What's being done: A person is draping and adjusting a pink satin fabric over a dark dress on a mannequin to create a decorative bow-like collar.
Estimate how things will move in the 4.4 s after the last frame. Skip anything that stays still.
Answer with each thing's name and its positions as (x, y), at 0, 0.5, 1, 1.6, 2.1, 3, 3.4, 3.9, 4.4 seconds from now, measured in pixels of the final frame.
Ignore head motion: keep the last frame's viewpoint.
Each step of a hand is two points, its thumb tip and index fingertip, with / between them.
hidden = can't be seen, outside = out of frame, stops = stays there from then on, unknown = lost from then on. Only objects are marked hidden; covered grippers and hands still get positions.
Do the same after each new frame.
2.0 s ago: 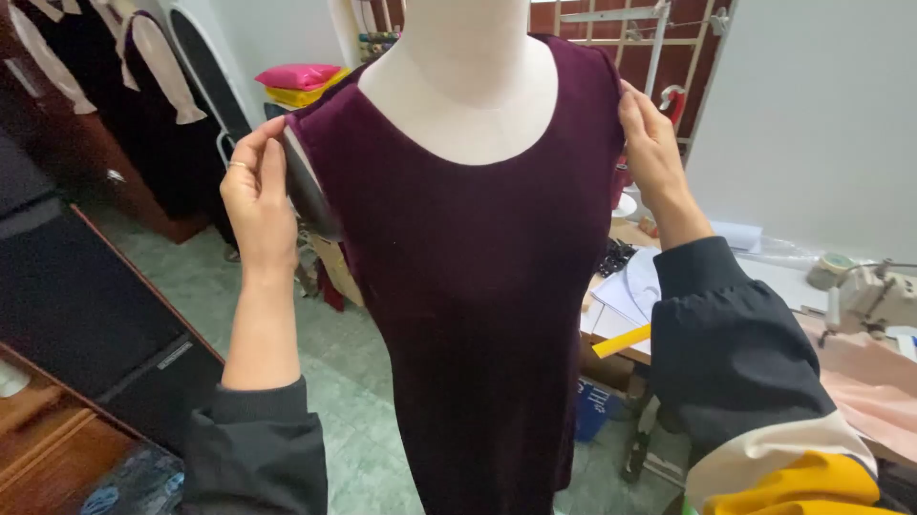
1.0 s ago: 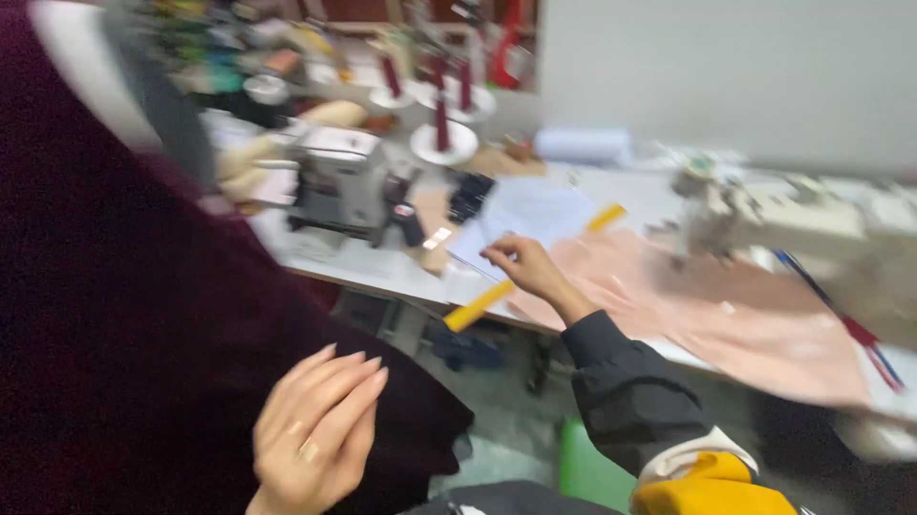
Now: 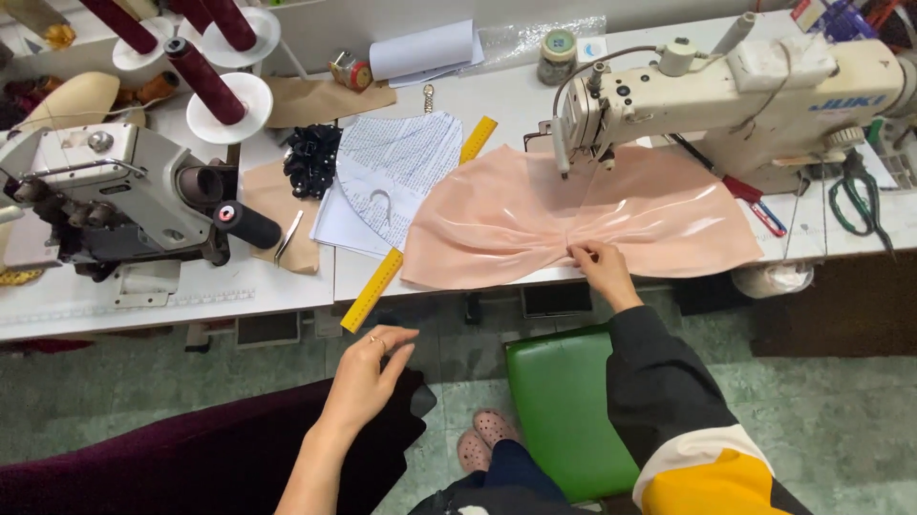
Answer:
pink satin bow collar: (573, 229) (575, 217) (566, 208) (562, 221) (576, 243) (581, 243) (577, 236) (577, 235) (587, 306)
left hand: (410, 348)/(418, 335) (441, 295)/(449, 282) (487, 246)/(498, 239) (541, 251)/(543, 240) (566, 266)/(560, 241) (548, 254)/(561, 231) (543, 251)/(556, 229) (544, 253)/(562, 243) (548, 295)/(564, 279)
right hand: (572, 249)/(567, 251) (594, 199)/(587, 201) (620, 184)/(618, 185) (629, 201)/(625, 195) (643, 264)/(643, 235) (639, 265)/(642, 241) (639, 269)/(639, 231) (650, 242)/(643, 236) (638, 258)/(624, 256)

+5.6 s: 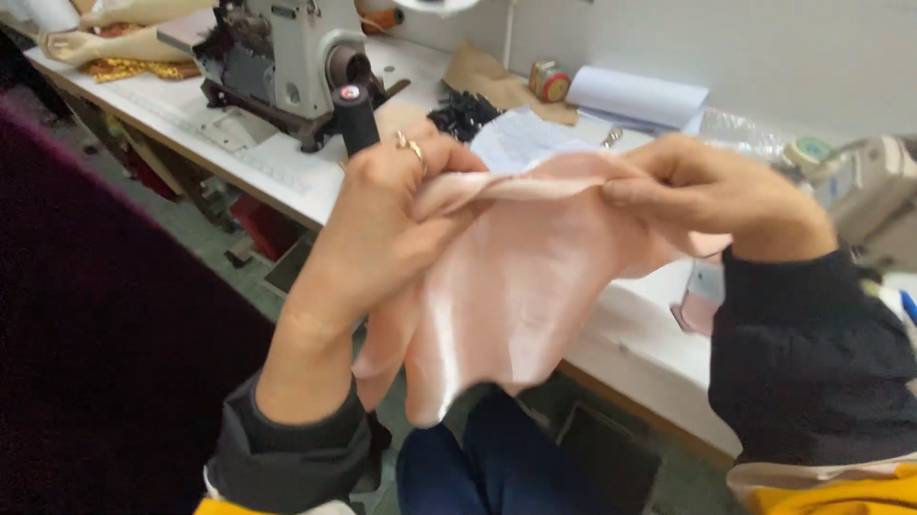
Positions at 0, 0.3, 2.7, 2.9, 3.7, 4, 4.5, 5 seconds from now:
pink satin bow collar: (509, 272) (476, 156) hidden hidden hidden hidden hidden hidden
left hand: (495, 191)/(486, 184) (473, 120)/(467, 117) unknown
right hand: (610, 193)/(640, 228) (516, 88)/(532, 137) unknown

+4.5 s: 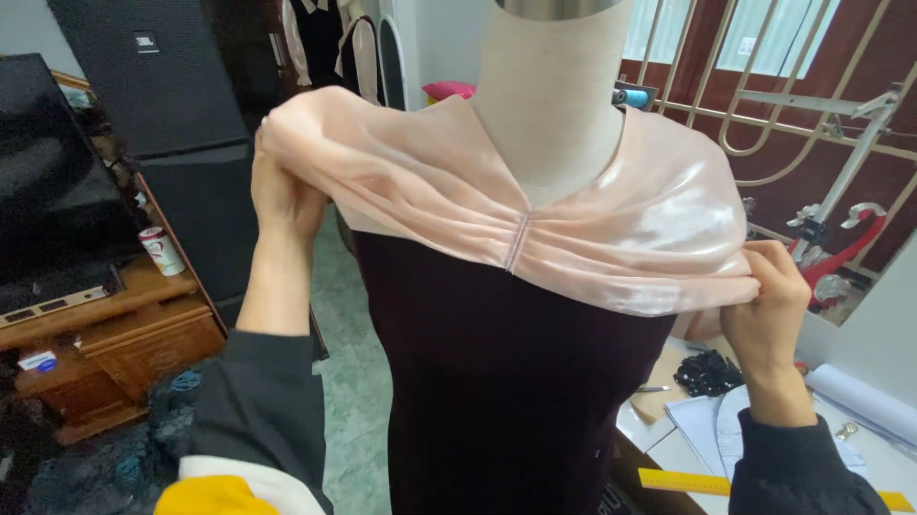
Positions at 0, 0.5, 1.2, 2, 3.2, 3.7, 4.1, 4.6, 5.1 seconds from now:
pink satin bow collar: (519, 236) (562, 287) (579, 288) (568, 290) (534, 334) (533, 319) (541, 303) (552, 308) (550, 325)
left hand: (267, 174)/(272, 177) (247, 338)/(244, 333) (471, 307)/(489, 303) (481, 297)/(480, 261) (375, 144)/(368, 130) (366, 117)/(359, 122) (377, 122)/(374, 124) stops
right hand: (733, 265)/(723, 257) (749, 289)/(749, 301) (764, 309)/(762, 307) (775, 217)/(735, 202) (686, 140)/(680, 128) (696, 101)/(694, 105) (677, 122)/(681, 133) (661, 122)/(653, 116) (664, 133)/(674, 137)

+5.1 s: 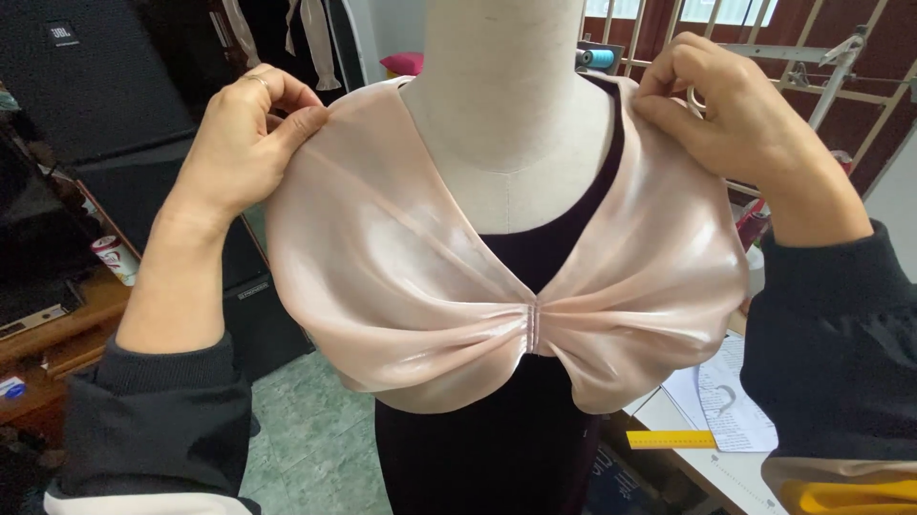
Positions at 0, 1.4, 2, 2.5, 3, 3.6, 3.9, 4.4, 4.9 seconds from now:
pink satin bow collar: (533, 323) (518, 312) (527, 318) (525, 316) (513, 326) stops
left hand: (321, 106)/(317, 112) (445, 373)/(458, 342) (439, 351)/(464, 337) (430, 352)/(458, 337) (398, 352)/(434, 341) (413, 369)/(430, 359) (306, 194)/(285, 149) (296, 144)/(278, 155) (252, 144)/(251, 162)
right hand: (644, 98)/(655, 102) (726, 184)/(720, 177) (749, 222)/(738, 233) (676, 271)/(686, 271) (673, 315)/(678, 321) (648, 85)/(640, 86) (654, 87)/(649, 88) stops

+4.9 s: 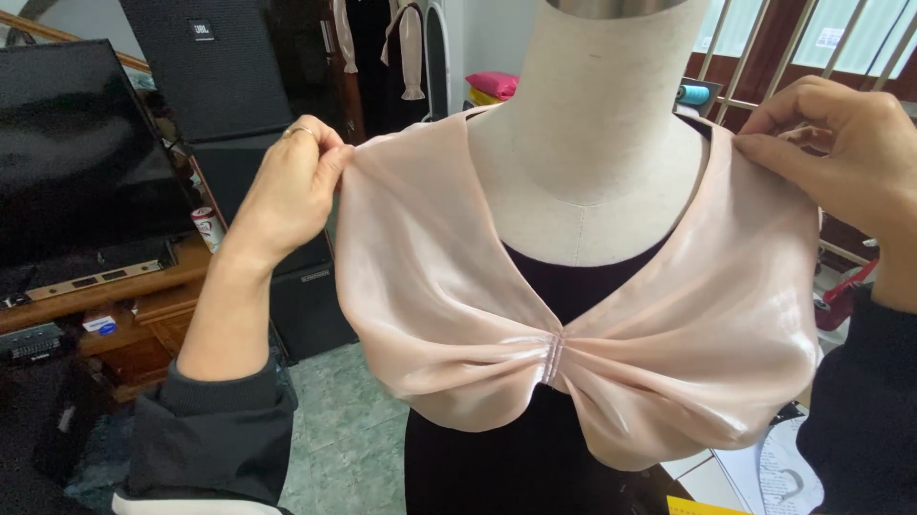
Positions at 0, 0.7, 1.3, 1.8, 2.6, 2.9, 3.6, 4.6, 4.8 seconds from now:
pink satin bow collar: (553, 353) (540, 336) (535, 319) (535, 326) (535, 324) (536, 324) (541, 309) stops
left hand: (343, 148)/(340, 163) (367, 152)/(359, 161) (380, 129)/(400, 126) (404, 132)/(445, 110) (413, 142)/(436, 120) (417, 127)/(439, 113) (404, 136)/(454, 110) (451, 268)/(435, 171) (426, 303)/(427, 253)
right hand: (747, 139)/(747, 139) (750, 134)/(751, 136) (763, 129)/(763, 135) (745, 133)/(751, 138) (749, 143)/(729, 136) (757, 139)/(738, 132) (762, 146)/(748, 140) (756, 156)/(734, 140) (756, 160)/(733, 141)

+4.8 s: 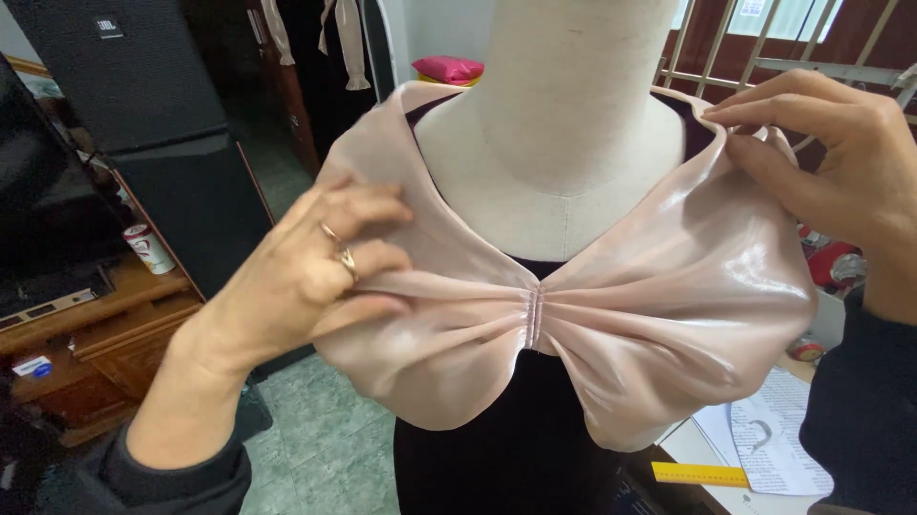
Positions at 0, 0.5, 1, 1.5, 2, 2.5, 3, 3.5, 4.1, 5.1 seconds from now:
left hand: (407, 319)/(402, 263) (407, 255)/(402, 219) (390, 186)/(391, 177) (391, 168)/(395, 121) (459, 301)/(419, 138) (499, 319)/(434, 138) (497, 312)/(442, 144) (494, 309)/(445, 144) (491, 310)/(443, 143) (496, 307)/(448, 151)
right hand: (733, 133)/(710, 115) (735, 128)/(710, 113) (733, 126)/(711, 112) (735, 127)/(711, 115) (695, 208)/(710, 117) (678, 185)/(708, 114) (724, 217)/(713, 134) (717, 213)/(715, 129) (558, 392)/(567, 370) (554, 355)/(567, 332)

